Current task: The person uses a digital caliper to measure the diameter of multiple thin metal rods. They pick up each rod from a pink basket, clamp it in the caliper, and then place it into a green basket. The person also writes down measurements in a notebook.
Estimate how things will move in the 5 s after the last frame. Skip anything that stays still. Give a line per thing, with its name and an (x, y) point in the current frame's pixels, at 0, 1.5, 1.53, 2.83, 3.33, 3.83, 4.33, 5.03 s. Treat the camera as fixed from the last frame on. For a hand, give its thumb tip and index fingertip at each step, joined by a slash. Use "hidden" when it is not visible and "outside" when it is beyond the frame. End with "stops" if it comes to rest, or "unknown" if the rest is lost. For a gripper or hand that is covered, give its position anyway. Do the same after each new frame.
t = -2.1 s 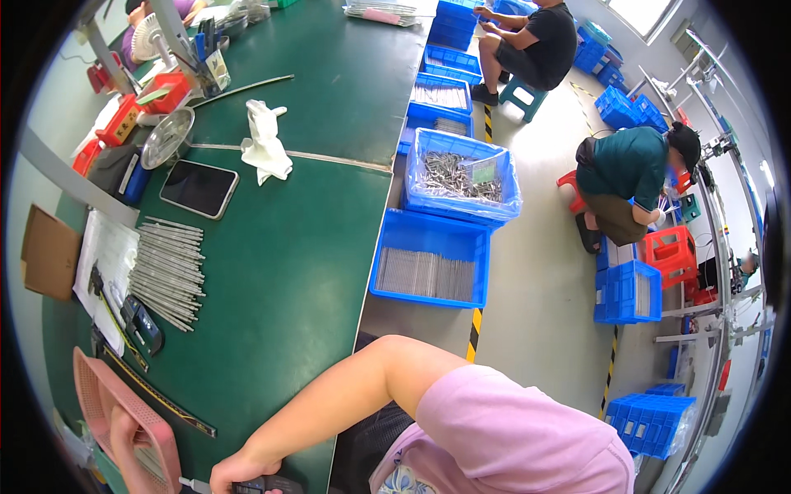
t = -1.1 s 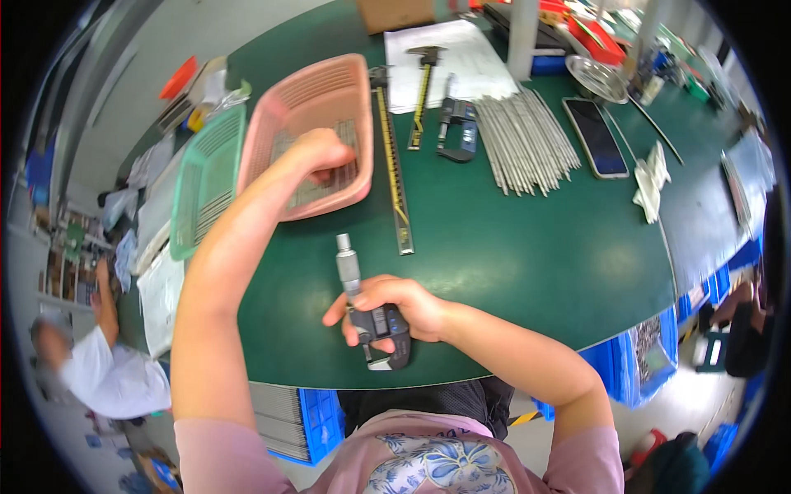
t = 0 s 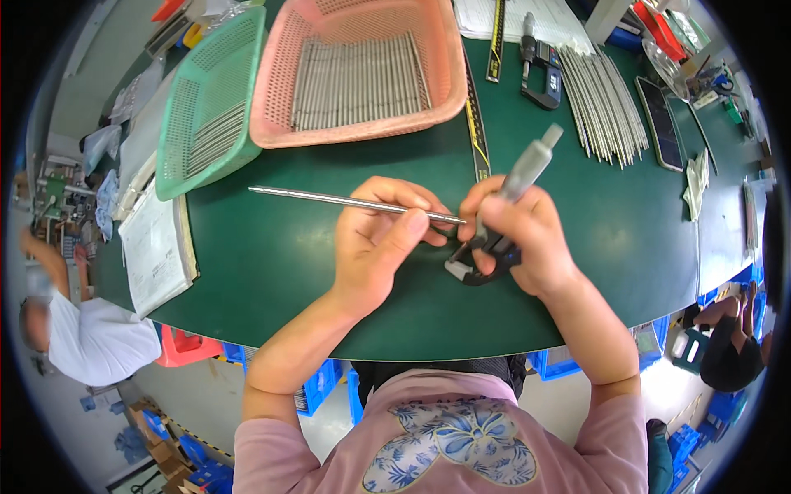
grey digital micrometer: (497, 227) (529, 212) (530, 213) (522, 213) (526, 219) stops
thin metal rod: (357, 204) (395, 216) (395, 215) (392, 231) (390, 241) (387, 240) (388, 240) (387, 247)
left hand: (421, 216)/(423, 204) (444, 244)/(440, 233) (446, 245)/(440, 234) (449, 256)/(436, 241) (450, 271)/(444, 246) (454, 273)/(445, 254) stops
right hand: (499, 187)/(470, 211) (565, 137)/(497, 198) (567, 137)/(497, 198) (552, 142)/(486, 192) (557, 139)/(490, 204) (554, 144)/(481, 197) (562, 140)/(490, 204) (551, 143)/(482, 201)

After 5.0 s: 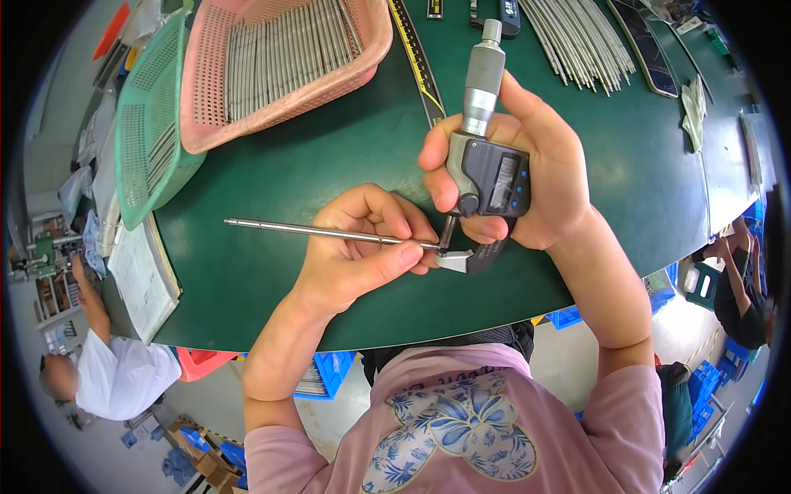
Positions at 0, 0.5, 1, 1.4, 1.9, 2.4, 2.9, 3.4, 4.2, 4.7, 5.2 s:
grey digital micrometer: (487, 172) (487, 177) (484, 176) (485, 183) (498, 170) (516, 154) (465, 190) (499, 154) (497, 160) (497, 160) (486, 164)
thin metal rod: (332, 233) (339, 231) (336, 241) (339, 245) (301, 208) (372, 216) (312, 175) (325, 188) (331, 191) stops
left hand: (415, 252)/(400, 232) (414, 251)/(401, 233) (417, 261)/(400, 237) (418, 268)/(403, 241) (388, 265)/(404, 240) (309, 266)/(386, 205) (354, 167)/(358, 157) (379, 198)/(380, 192) (390, 209)/(387, 196) (385, 208)/(382, 196) (403, 216)/(382, 197)
right hand: (508, 73)/(431, 158) (506, 71)/(442, 175) (501, 76)/(426, 167) (504, 71)/(433, 176) (529, 68)/(426, 141) (535, 93)/(447, 129) (496, 110)/(406, 161) (533, 70)/(446, 124) (532, 64)/(444, 138) (540, 66)/(446, 135) (529, 67)/(437, 139)

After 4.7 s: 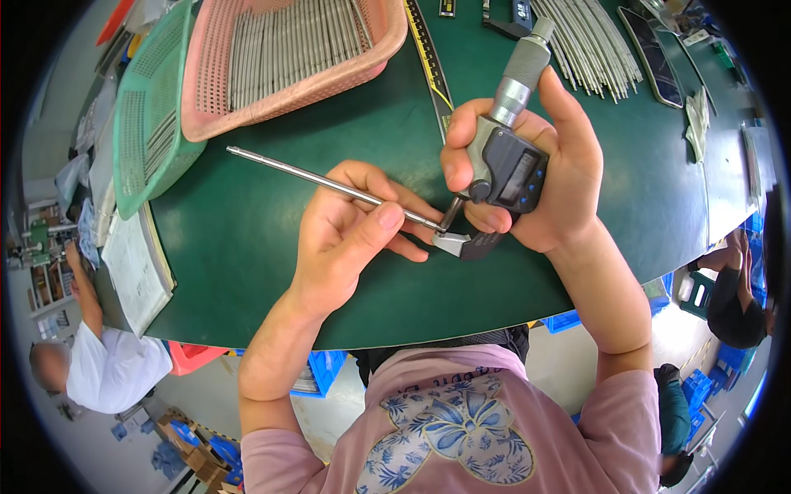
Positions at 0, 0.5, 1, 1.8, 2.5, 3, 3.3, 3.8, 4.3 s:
grey digital micrometer: (507, 161) (495, 164) (498, 165) (493, 167) (492, 168) (495, 173) (492, 174) (491, 170) (460, 208)
thin metal rod: (336, 185) (341, 187) (334, 197) (332, 202) (338, 200) (334, 216) (333, 212) (215, 222) (308, 219)
left hand: (391, 204)/(387, 192) (408, 213)/(386, 193) (414, 228)/(392, 202) (417, 232)/(394, 208) (415, 223)/(400, 211) (418, 248)/(398, 219) (396, 217)/(402, 213) (216, 224)/(232, 218) (291, 188)/(369, 186)
right hand: (552, 69)/(456, 132) (542, 69)/(447, 136) (533, 70)/(450, 138) (521, 77)/(444, 144) (526, 73)/(443, 148) (525, 73)/(445, 155) (525, 69)/(441, 158) (520, 79)/(445, 142) (460, 160)/(429, 164)

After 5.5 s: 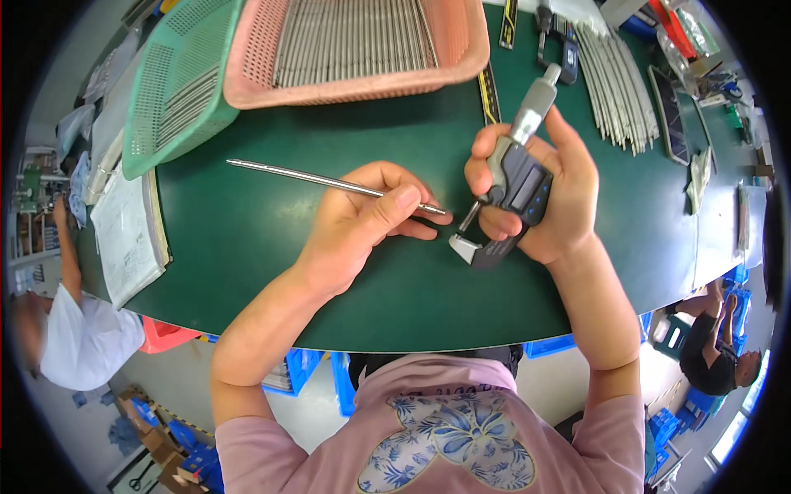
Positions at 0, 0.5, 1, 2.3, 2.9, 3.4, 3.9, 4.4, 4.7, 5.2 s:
thin metal rod: (336, 184) (354, 193) (354, 195) (354, 200) (355, 198) (351, 201) (354, 200) (356, 200) (354, 199) (361, 195)
left hand: (409, 185)/(420, 197) (420, 201)/(427, 217) (424, 203)/(430, 220) (433, 241)/(427, 223) (432, 236)/(423, 224) (432, 238)/(424, 225) (427, 247)/(426, 220) (430, 240)/(427, 225) stops
right hand: (558, 107)/(482, 149) (548, 109)/(482, 145) (550, 109)/(481, 147) (553, 107)/(470, 160) (551, 106)/(466, 159) (548, 107)/(468, 157) stops

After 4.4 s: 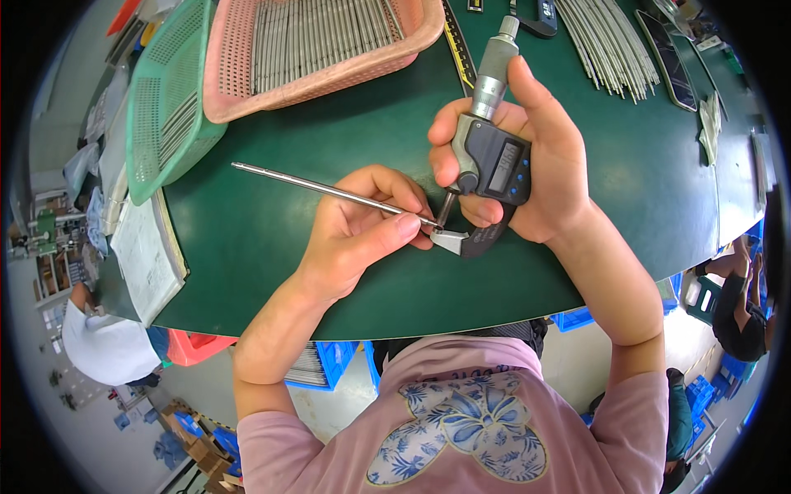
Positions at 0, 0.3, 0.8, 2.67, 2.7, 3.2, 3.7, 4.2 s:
grey digital micrometer: (491, 156) (491, 155) (495, 154) (450, 199) (457, 171) (441, 160) (447, 163) (446, 173)
thin metal rod: (336, 193) (335, 191) (342, 187) (605, 58) (622, 57) hidden hidden hidden
left hand: (416, 222)/(413, 207) (418, 217)/(413, 206) (420, 222)/(416, 202) (614, 176)/(593, 152) (634, 147)/(614, 133) (634, 74)/(602, 73) (621, 93)/(624, 47) outside
right hand: (522, 62)/(441, 133) (524, 62)/(442, 131) (533, 58)/(446, 134) (475, 83)/(415, 131) (477, 84)/(420, 131) (461, 81)/(406, 127) (467, 92)/(426, 123) (467, 91)/(400, 153)

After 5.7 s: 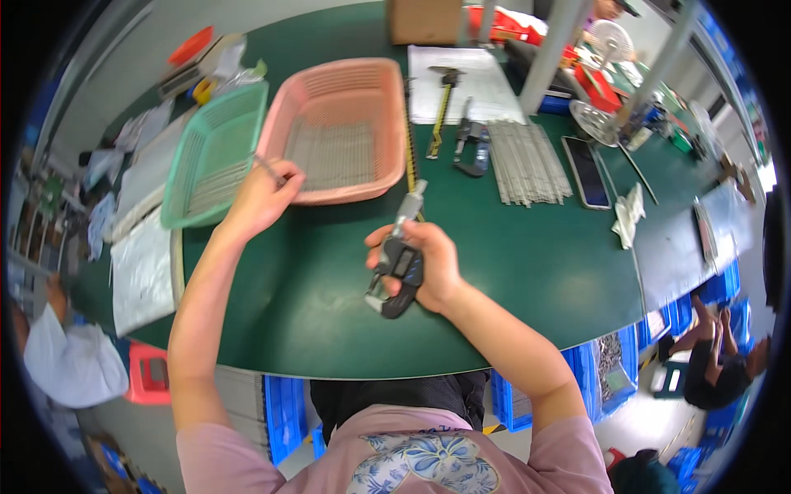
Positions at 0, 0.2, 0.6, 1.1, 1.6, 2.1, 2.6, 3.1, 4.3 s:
grey digital micrometer: (400, 259) (400, 258) (439, 234) (429, 244) stops
thin metal rod: (271, 170) (265, 166) (315, 249) (322, 254) (324, 255) stops
left hand: (297, 175)/(293, 176) (294, 169)/(290, 184) (319, 218)/(344, 252) (334, 228)/(355, 264) (340, 233)/(357, 265) (359, 267)/(356, 266) (364, 284)/(367, 269) (376, 288)/(377, 277) (369, 284)/(375, 274)
right hand: (408, 220)/(373, 242) (415, 217)/(376, 241) (468, 182)/(412, 217) (456, 188)/(401, 228) (459, 188)/(399, 230) (459, 188)/(397, 230) (453, 187)/(401, 234) (452, 189)/(398, 233) (453, 190)/(396, 228)

